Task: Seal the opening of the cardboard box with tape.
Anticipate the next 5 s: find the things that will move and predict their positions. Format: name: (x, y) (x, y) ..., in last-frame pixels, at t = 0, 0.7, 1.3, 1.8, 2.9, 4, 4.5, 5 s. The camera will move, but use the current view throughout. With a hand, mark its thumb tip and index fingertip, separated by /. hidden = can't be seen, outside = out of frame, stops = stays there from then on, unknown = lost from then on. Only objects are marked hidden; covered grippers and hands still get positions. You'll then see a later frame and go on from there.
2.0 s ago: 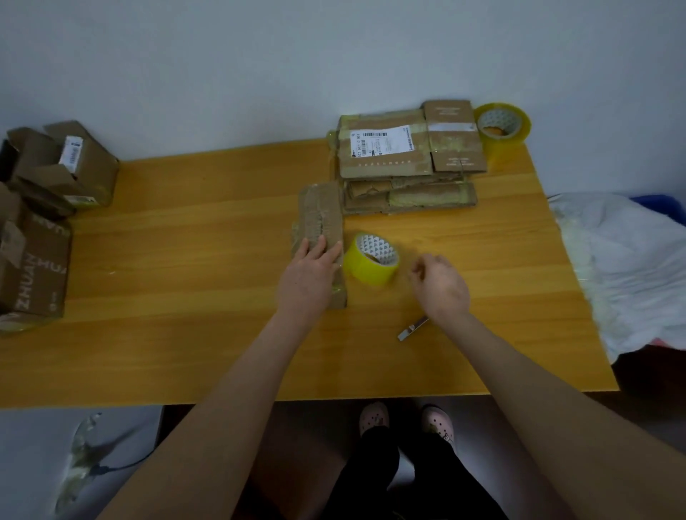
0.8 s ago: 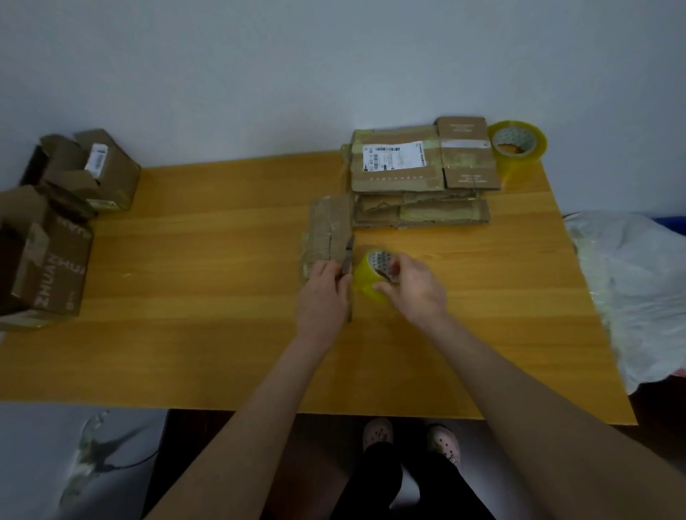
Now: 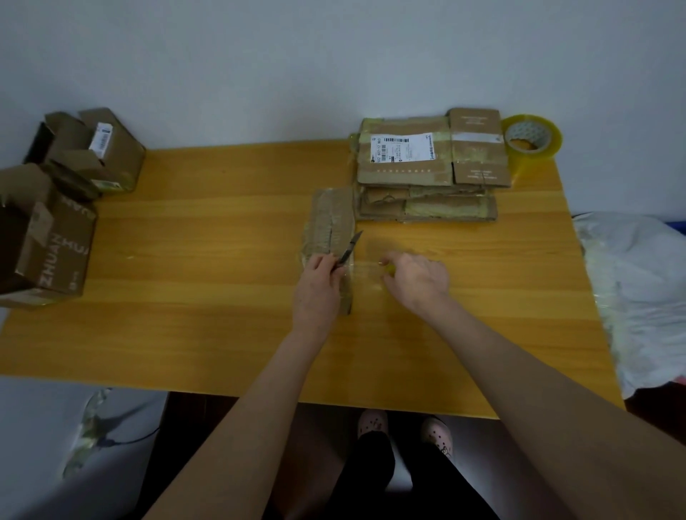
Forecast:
thin yellow packing tape roll: (393, 269) (390, 282) (386, 283) (401, 292) (413, 292) (437, 296) (445, 282) (449, 275)
slim silver utility knife: (346, 253) (358, 281) (362, 279) (343, 311) (341, 338) stops
left hand: (339, 266)/(336, 263) (344, 297)/(348, 278) (342, 297)/(355, 277) (322, 323)/(329, 309) (343, 268)/(348, 249) (405, 256)/(415, 252) (417, 267)/(406, 267) (301, 265)/(299, 245)
right hand: (386, 265)/(382, 254) (384, 257)/(384, 262) (379, 258)/(377, 260) (392, 252)/(387, 258) (406, 263)/(405, 264) (422, 278)/(426, 263) (437, 279)/(433, 271) (377, 273)/(384, 248)

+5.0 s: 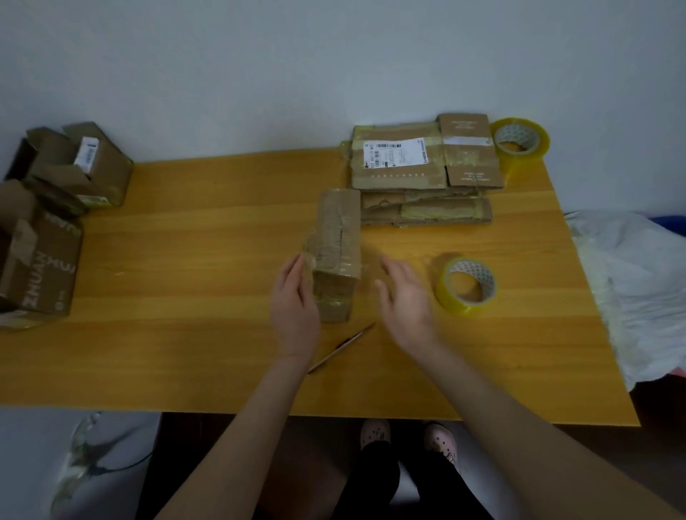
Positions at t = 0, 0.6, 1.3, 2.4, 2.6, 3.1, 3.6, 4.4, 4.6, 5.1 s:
small brown cardboard box with shipping label: (336, 249) (324, 250) (327, 250) (322, 248) (312, 235) (303, 233) (314, 240) (327, 239) (333, 235) (322, 232)
left hand: (301, 274)/(298, 253) (313, 280)/(303, 251) (314, 284)/(308, 289) (303, 254)/(300, 269) (330, 263)/(277, 232) (280, 233)/(287, 188) (305, 257)/(285, 225) (326, 261)/(319, 248) (310, 259)/(301, 252) (310, 276)/(302, 279)
right hand: (379, 278)/(384, 252) (328, 283)/(352, 240) (349, 283)/(355, 283) (328, 280)/(346, 286) (325, 284)/(322, 288) (312, 263)/(329, 208) (332, 244)/(335, 242) (314, 268)/(355, 228) (334, 251)/(370, 224) (320, 251)/(348, 203)

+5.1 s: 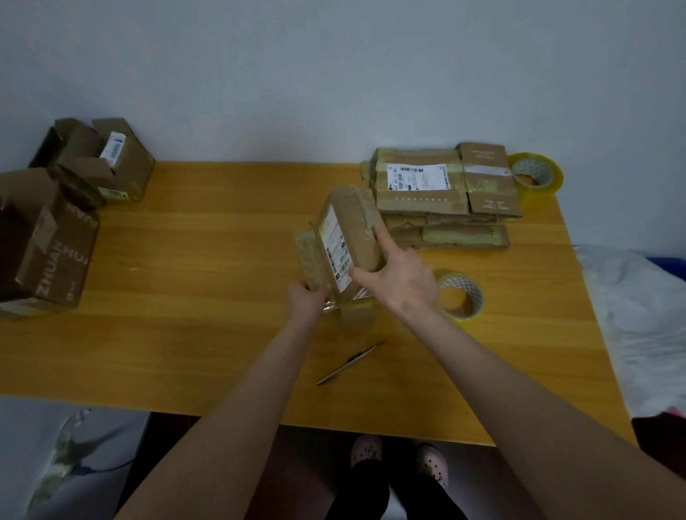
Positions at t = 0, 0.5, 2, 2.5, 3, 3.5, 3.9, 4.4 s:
small brown cardboard box with shipping label: (348, 247) (342, 265) (386, 270) stops
thin yellow packing tape roll: (457, 297) (457, 297) (464, 261) (465, 239) (467, 237) (468, 276) (448, 288) (464, 309)
left hand: (331, 288)/(321, 290) (337, 272)/(325, 250) (391, 303)/(396, 254) (454, 269)/(439, 214) (421, 223)/(434, 252) (429, 246)/(433, 253) (403, 254)/(401, 256) (346, 283)/(352, 291)
right hand: (349, 265)/(377, 221) (326, 297)/(354, 249) (482, 261)/(474, 256) (497, 225)/(486, 233) (518, 237)/(490, 223) (476, 274)/(455, 269) (456, 293)/(454, 291) (456, 307)/(459, 312)

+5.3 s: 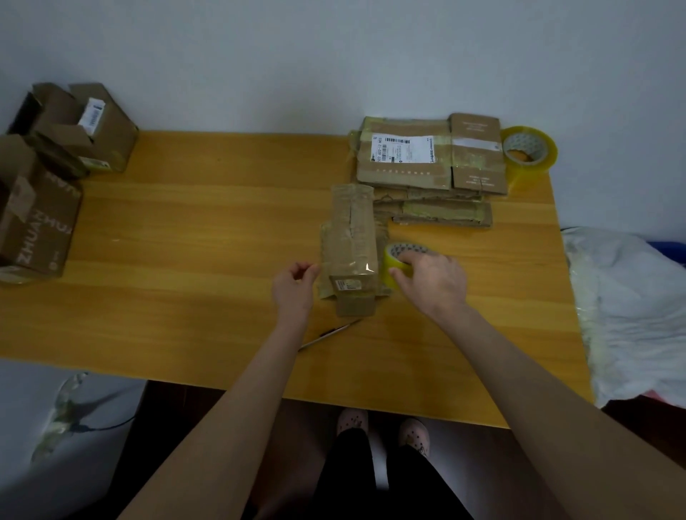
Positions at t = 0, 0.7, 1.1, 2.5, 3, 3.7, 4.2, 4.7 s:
small brown cardboard box with shipping label: (353, 243) (345, 240) (347, 244) (347, 247) (338, 244) stops
thin yellow packing tape roll: (408, 265) (382, 275) (391, 285) (413, 295) (396, 289) stops
slim silver utility knife: (330, 333) (330, 333) (330, 333) (330, 333) (330, 333) (333, 318) hidden hidden
left hand: (315, 265)/(315, 269) (330, 290)/(338, 262) (315, 307)/(327, 267) (333, 302)/(323, 259) (306, 298)/(274, 261) (328, 325)/(329, 316) (331, 311)/(340, 272) (333, 305)/(344, 275)
right hand: (392, 260)/(398, 255) (371, 274)/(381, 264) (383, 287)/(389, 272) (395, 275)/(395, 270) (382, 269)/(385, 266) (382, 270)/(384, 269) (382, 268)/(384, 271) (378, 266)/(378, 271)

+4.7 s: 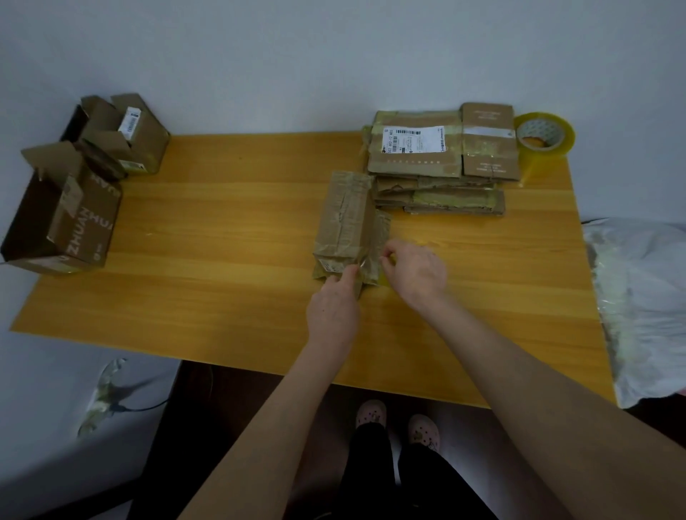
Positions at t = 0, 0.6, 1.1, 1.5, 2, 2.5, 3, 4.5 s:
thin yellow packing tape roll: (394, 268) (401, 270) (421, 274) (439, 283) (458, 280) (475, 271) (451, 287) (451, 287)
slim silver utility knife: hidden (358, 297) (335, 306) stops
left hand: (341, 286)/(352, 258) (335, 319)/(350, 295) (342, 269)/(357, 254) (338, 261)/(354, 230) (427, 248)/(429, 239) (413, 258)/(403, 261) (318, 254)/(315, 233) (330, 241)/(319, 230)
right hand: (384, 249)/(386, 255) (387, 248)/(393, 252) (409, 258)/(410, 259) (427, 254)/(430, 255) (444, 260)/(445, 250) (454, 281)/(447, 267) (332, 261)/(348, 233) (332, 255)/(347, 230)

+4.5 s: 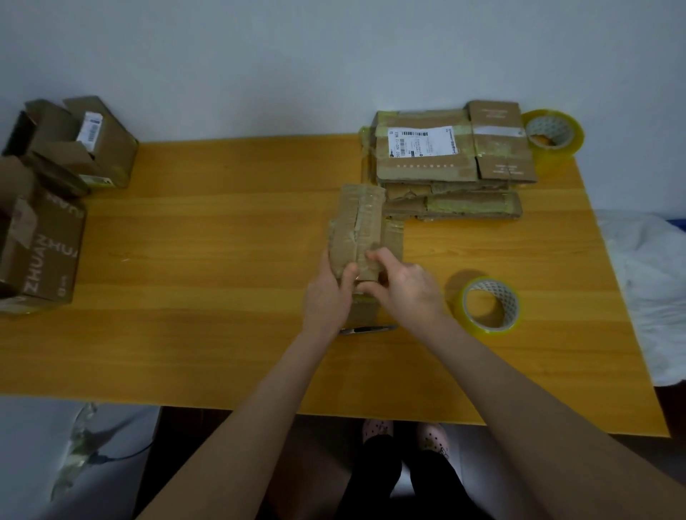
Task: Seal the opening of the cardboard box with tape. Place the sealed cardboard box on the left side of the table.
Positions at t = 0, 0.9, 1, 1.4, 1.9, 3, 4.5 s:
small brown cardboard box with shipping label: (361, 243) (363, 244) (362, 244) (342, 239) (251, 197) (68, 203) (138, 204)
left hand: (352, 261)/(335, 248) (347, 232)/(337, 226) (359, 225)/(343, 219) (327, 222)/(330, 212) (220, 220)/(196, 191) (81, 231)/(72, 208) (478, 220)/(476, 196)
right hand: (357, 277)/(369, 247) (377, 242)/(390, 227) (372, 230)/(380, 227) (363, 211)/(354, 228) (268, 189)/(288, 205) (115, 212)/(127, 199) (522, 211)/(527, 183)

